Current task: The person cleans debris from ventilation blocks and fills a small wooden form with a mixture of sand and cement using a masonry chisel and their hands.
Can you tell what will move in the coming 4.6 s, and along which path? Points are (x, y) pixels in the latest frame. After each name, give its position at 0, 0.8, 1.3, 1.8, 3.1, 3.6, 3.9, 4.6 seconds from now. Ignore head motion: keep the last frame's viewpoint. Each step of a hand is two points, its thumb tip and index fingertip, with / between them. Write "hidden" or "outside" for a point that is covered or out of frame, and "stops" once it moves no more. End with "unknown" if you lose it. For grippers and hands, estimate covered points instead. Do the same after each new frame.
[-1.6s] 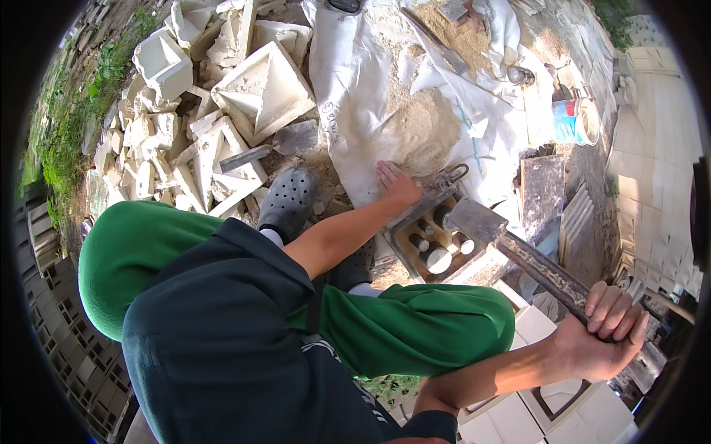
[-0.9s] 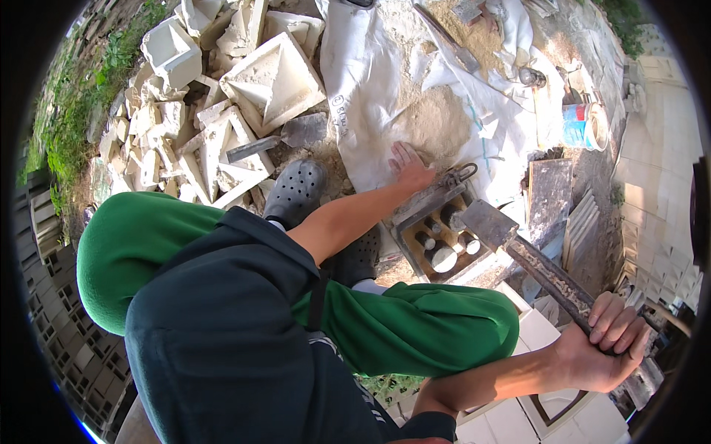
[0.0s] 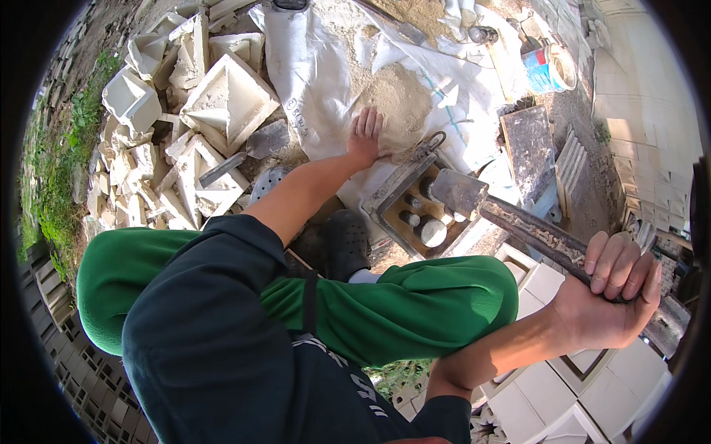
long metal chisel-like tamper: (550, 241) (549, 236) (539, 232) (536, 228) (544, 238) stops
left hand: (392, 151)/(378, 114) (382, 143)/(403, 128) (327, 98)/(335, 90) (187, 145)/(180, 122) (154, 132)/(150, 136) (134, 152)/(115, 148) (105, 158)/(99, 153) (206, 99)/(207, 85)
right hand: (659, 269)/(629, 300) (657, 262)/(627, 294) (654, 261)/(632, 292) (642, 238)/(623, 268) (629, 218)/(614, 248) (627, 215)/(612, 248) (629, 221)/(614, 253) (628, 223)/(614, 256)

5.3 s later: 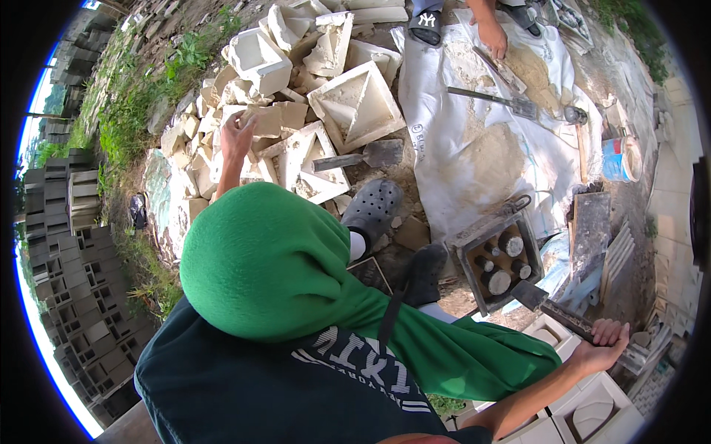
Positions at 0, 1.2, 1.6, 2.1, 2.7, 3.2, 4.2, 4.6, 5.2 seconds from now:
long metal chisel-like tamper: (572, 321) (572, 316) (570, 316) (570, 313) (570, 314) (568, 315) (552, 279) (535, 236) (508, 182)
rough flat cream block fragment: (262, 120) (320, 133) (306, 130) (275, 138) stops
squarish beige block chunk: (291, 114) (291, 114) (291, 114) (291, 114) (291, 114) (297, 110) (447, 175) stops
left hand: (258, 116)/(246, 115) (310, 137)/(303, 138) (293, 123)/(289, 130) (235, 130)/(224, 123) (253, 119)/(277, 102) (287, 114)/(287, 100) (426, 186)/(427, 167) (413, 187)/(410, 168) (415, 186)/(413, 170)
right hand: (628, 325)/(612, 343) (627, 318)/(612, 338) (626, 320)/(612, 340) (626, 317)/(612, 337) (626, 317)/(612, 337) (626, 321)/(611, 341) (621, 292)/(601, 316) unknown

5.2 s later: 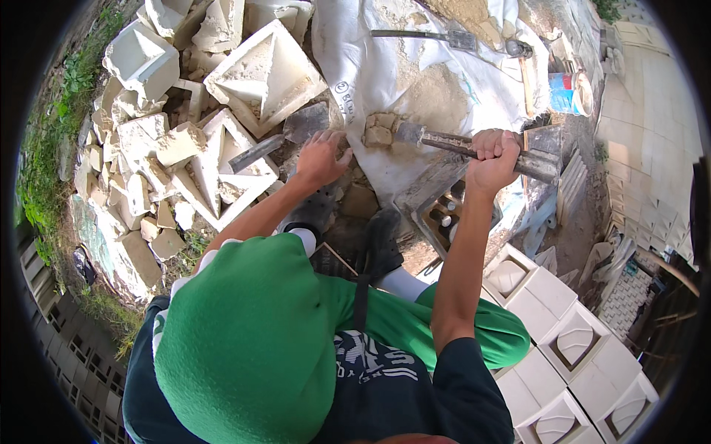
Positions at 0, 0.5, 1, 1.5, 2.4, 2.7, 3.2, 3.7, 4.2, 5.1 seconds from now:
long metal chisel-like tamper: (467, 147) (469, 193) (490, 163) (498, 159) (474, 144) (478, 150) (476, 145) (484, 139) (498, 138) (465, 130)
left hand: (351, 151)/(344, 133) (381, 145)/(393, 115) (370, 145)/(375, 116) (367, 144)/(366, 130) (366, 141)/(365, 133) (365, 138)/(364, 128) (366, 138)/(363, 123) (365, 140)/(364, 123) (364, 138)/(362, 118) (365, 139)/(363, 117)
right hand: (507, 135)/(501, 155) (509, 189)/(498, 204) (528, 160)/(518, 180) (523, 142)/(518, 165) (500, 130)/(497, 149) (508, 137)/(504, 155) (495, 123)/(494, 144) (492, 118)/(492, 138) (515, 118)/(514, 139) (478, 109)/(479, 128)

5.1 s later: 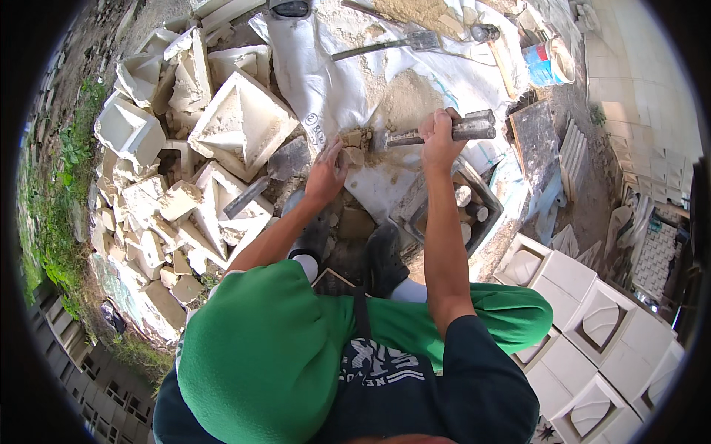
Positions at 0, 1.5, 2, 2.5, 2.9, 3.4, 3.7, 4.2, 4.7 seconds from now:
long metal chisel-like tamper: (431, 134) (419, 131) (415, 129) (420, 128) (435, 142) (422, 131) (444, 129) (460, 139) (442, 178)
right hand: (439, 109)/(445, 128) (412, 111)/(418, 127) (409, 109)/(412, 121) (416, 105)/(423, 122) (440, 118)/(446, 139) (424, 108)/(428, 124) (440, 103)/(445, 123) (453, 115)/(459, 139) (447, 154)/(450, 158)

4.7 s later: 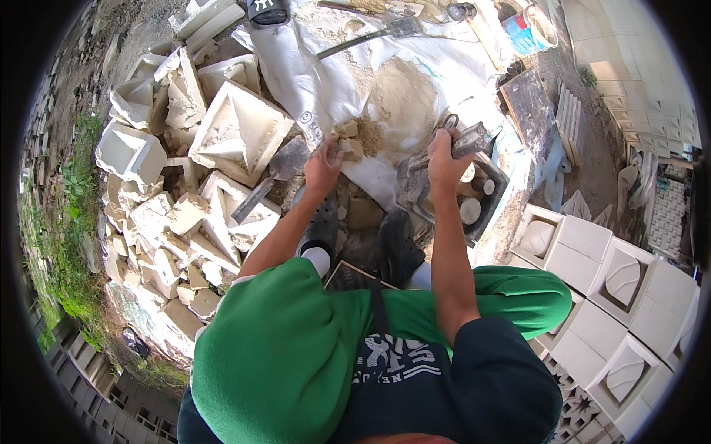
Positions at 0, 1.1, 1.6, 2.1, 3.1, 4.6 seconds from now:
long metal chisel-like tamper: (441, 153) (445, 142) (423, 132) (477, 141) (437, 126) (421, 111)
left hand: (343, 153)/(334, 139) (341, 152)/(332, 139) (318, 139)/(310, 123) (260, 94)/(274, 67) (290, 111)/(291, 103) (285, 120)/(291, 112)
right hand: (442, 128)/(446, 133) (445, 119)/(452, 141) (421, 107)/(418, 122) (488, 97)/(483, 117) (449, 88)/(450, 91) (441, 87)/(446, 103)

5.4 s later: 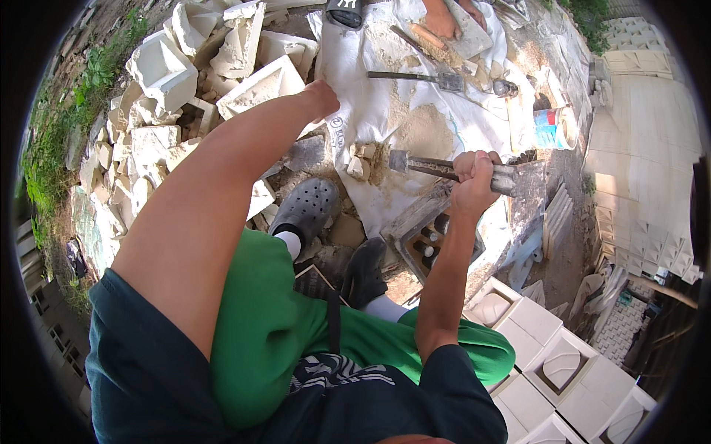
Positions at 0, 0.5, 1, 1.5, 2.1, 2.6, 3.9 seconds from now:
long metal chisel-like tamper: (448, 170) (455, 174) (461, 169) (453, 165) (447, 166) (448, 167) (464, 173)
left hand: (310, 114)/(317, 111) (311, 113)/(315, 111) (329, 125)/(333, 116) (323, 129)/(329, 120) (322, 125)/(330, 121) (332, 122)/(337, 116) (329, 112)/(333, 111)
right hand: (477, 152)/(479, 170) (480, 154)/(481, 174) (470, 142)/(466, 151) (453, 142)/(445, 162) (449, 143)/(444, 161) (465, 145)/(462, 162) (484, 150)/(484, 175)

